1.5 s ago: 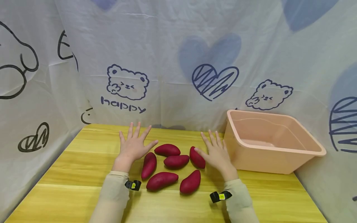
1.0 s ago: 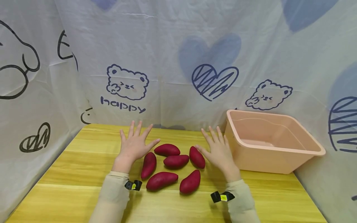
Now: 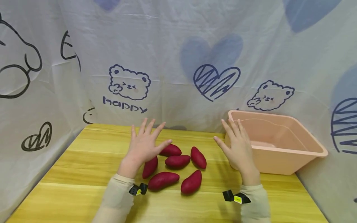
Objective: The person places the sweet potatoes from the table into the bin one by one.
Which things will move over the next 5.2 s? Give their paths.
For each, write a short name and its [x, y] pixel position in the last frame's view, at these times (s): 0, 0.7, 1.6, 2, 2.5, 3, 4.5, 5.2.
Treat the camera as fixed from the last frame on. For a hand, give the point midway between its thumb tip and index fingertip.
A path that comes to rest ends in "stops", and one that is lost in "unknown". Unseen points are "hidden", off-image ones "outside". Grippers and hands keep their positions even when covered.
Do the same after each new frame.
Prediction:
plump purple sweet potato: [191, 183] [191, 183] [191, 183] [191, 183] [191, 183] hidden hidden [198, 173]
left hand: [167, 131] [183, 140] [200, 157] [202, 162] [205, 172] [204, 181] [202, 181] [202, 175]
right hand: [215, 128] [240, 132] [260, 139] stops

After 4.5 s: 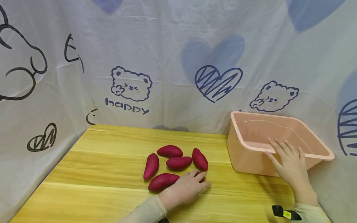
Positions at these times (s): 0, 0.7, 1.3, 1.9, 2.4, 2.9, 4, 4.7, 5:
plump purple sweet potato: hidden [199, 175] [200, 171] [204, 167] [211, 160] [218, 152] [235, 137] [246, 129] [249, 124]
left hand: [203, 183] [203, 177] [204, 174] [208, 171] [216, 163] [222, 156] [236, 141] [247, 133] [251, 128]

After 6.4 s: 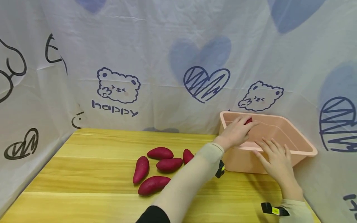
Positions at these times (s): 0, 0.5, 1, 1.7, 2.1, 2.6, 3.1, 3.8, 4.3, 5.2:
plump purple sweet potato: [246, 123] [246, 126] [245, 125] [252, 138] [256, 146] [256, 146] hidden hidden hidden hidden
left hand: [248, 127] [249, 130] [248, 130] [248, 131] [247, 129] [245, 131] [243, 135] [231, 146] [221, 156] [203, 176]

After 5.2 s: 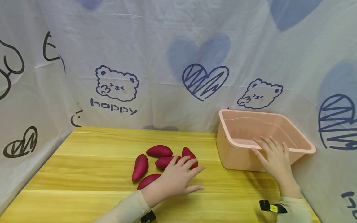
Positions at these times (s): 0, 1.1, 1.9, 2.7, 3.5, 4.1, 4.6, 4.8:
long purple sweet potato: [150, 181] [150, 181] [162, 178] [162, 179] [164, 176] [167, 174] [171, 168] [174, 165]
left hand: [201, 174] [176, 180] [171, 179] [169, 178] [170, 175] [172, 171] [176, 165] [178, 163]

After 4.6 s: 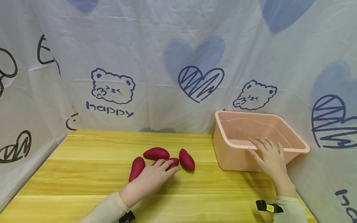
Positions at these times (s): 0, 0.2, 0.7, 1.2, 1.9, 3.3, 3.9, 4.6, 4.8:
long purple sweet potato: [167, 169] [170, 165] [178, 159] [187, 154] [200, 142] [222, 119] [227, 115] [239, 112] [243, 112]
left hand: [173, 167] [174, 165] [183, 159] [191, 155] [206, 140] [225, 121] [232, 118] [243, 115] [248, 116]

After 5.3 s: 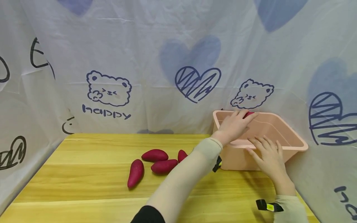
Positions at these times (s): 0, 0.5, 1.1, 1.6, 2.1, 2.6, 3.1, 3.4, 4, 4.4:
long purple sweet potato: [244, 117] [243, 123] [242, 124] hidden hidden hidden [232, 140] stops
left hand: [249, 120] [247, 124] [244, 124] [244, 124] [243, 125] [243, 124] [238, 124] [235, 125] [227, 128] [217, 134]

